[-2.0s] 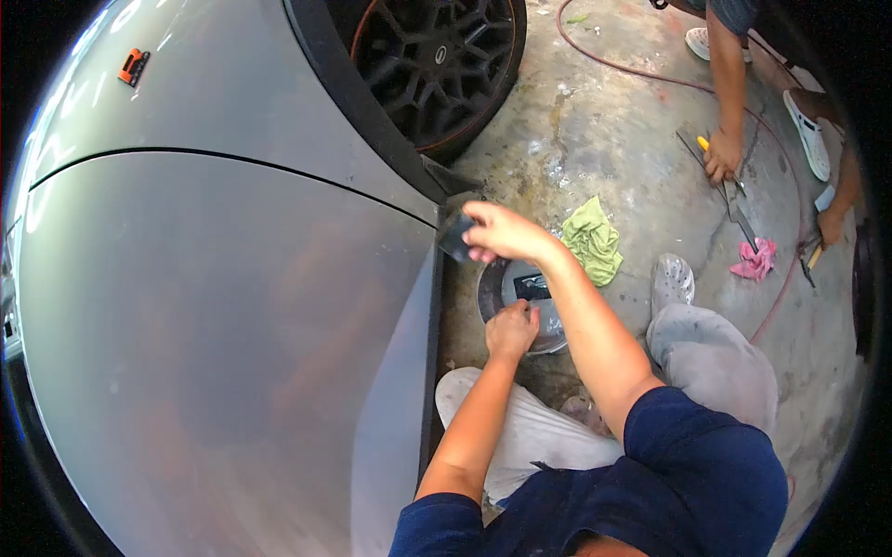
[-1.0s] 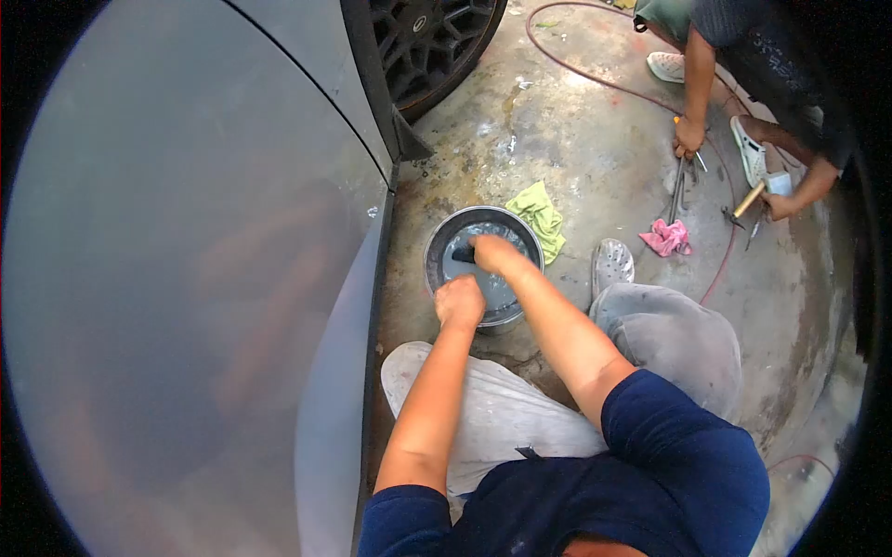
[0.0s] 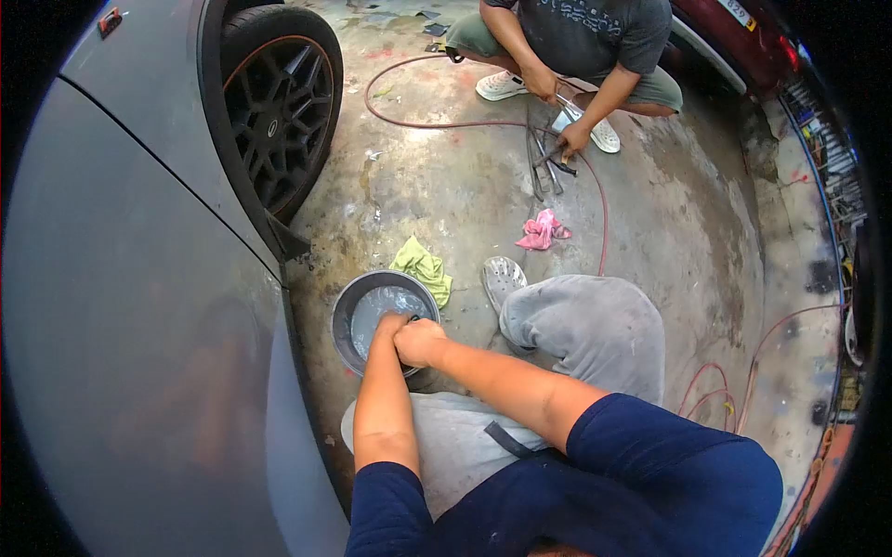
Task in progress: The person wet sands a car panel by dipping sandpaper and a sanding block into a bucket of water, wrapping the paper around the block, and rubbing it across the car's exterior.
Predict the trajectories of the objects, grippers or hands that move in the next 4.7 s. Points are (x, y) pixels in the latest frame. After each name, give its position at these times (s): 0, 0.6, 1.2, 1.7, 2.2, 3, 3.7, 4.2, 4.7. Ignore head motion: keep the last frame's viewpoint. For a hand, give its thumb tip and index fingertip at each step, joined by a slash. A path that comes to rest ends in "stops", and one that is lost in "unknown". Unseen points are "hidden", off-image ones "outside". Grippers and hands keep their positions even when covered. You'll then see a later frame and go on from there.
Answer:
black sandpaper sheet: hidden hidden hidden (388, 325) (370, 311) (381, 333) (380, 317) (388, 316) (366, 265)
black rectangular sanding block: hidden hidden hidden (374, 343) (362, 337) (375, 356) (378, 360) (379, 355) (387, 327)
left hand: (412, 313)/(395, 311) (384, 298)/(373, 288) (384, 333)/(381, 320) (391, 341)/(382, 336) (385, 336)/(368, 335) (386, 336)/(387, 341) (385, 339)/(386, 345) (398, 332)/(380, 340) (416, 336)/(402, 333)
right hand: (406, 348)/(411, 345) (403, 345)/(407, 345) (404, 344)/(401, 338) (387, 321)/(383, 307) (365, 302)/(356, 302) (365, 328)/(374, 337) (369, 309)/(369, 305) (393, 313)/(386, 309) (377, 265)/(373, 256)

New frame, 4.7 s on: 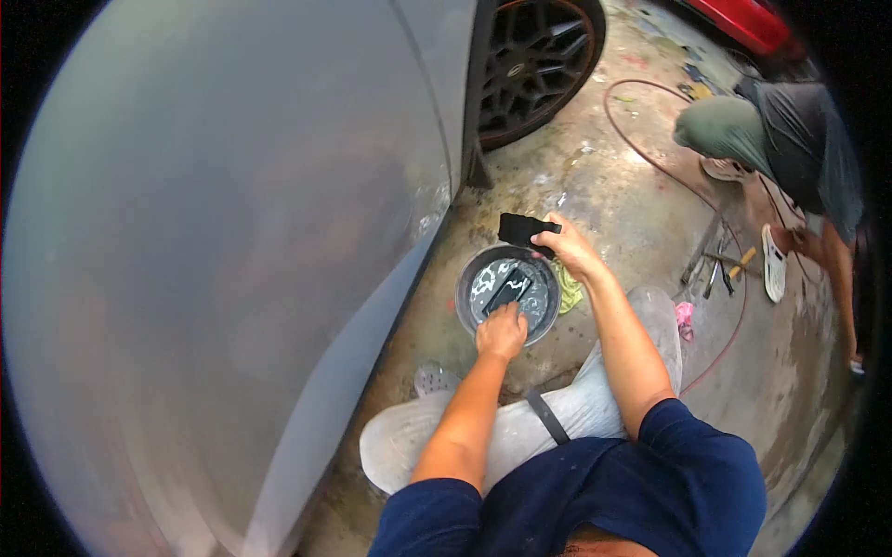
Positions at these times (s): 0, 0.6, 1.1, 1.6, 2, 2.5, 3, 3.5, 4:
black sandpaper sheet: (525, 233) (426, 164) (425, 109) (417, 92) (426, 100) (409, 132) (427, 86) (438, 132) (412, 103)
black rectangular sanding block: (507, 292) (520, 290) (520, 285) (521, 281) (522, 279) (524, 280) (524, 283) (523, 287) (523, 291)
right hand: (534, 239)/(536, 231) (403, 203)/(437, 149) (384, 144)/(425, 92) (390, 132)/(429, 90) (395, 140)/(437, 92) (365, 170)/(418, 119) (391, 123)/(434, 76) (409, 157)/(440, 122) (375, 158)/(417, 96)

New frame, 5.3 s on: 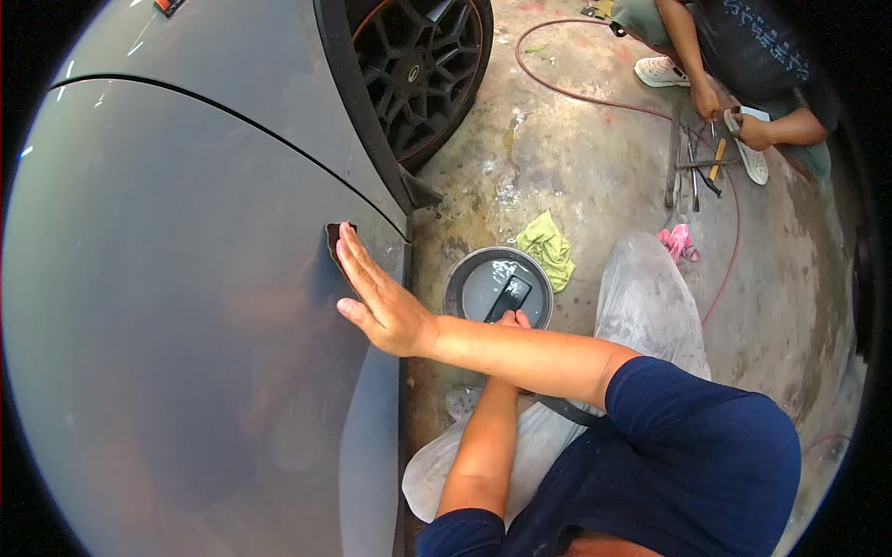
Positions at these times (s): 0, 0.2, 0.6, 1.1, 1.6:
black sandpaper sheet: (340, 246) (295, 198) (285, 223) (312, 261) (318, 225)
left hand: (521, 310)/(515, 321) (534, 315)/(534, 320) (526, 311)/(526, 320) (518, 312)/(509, 323) (531, 321)/(520, 322)
right hand: (341, 304)/(341, 237) (309, 273)/(303, 193) (304, 290)/(293, 214) (314, 324)/(308, 254) (317, 289)/(313, 216)

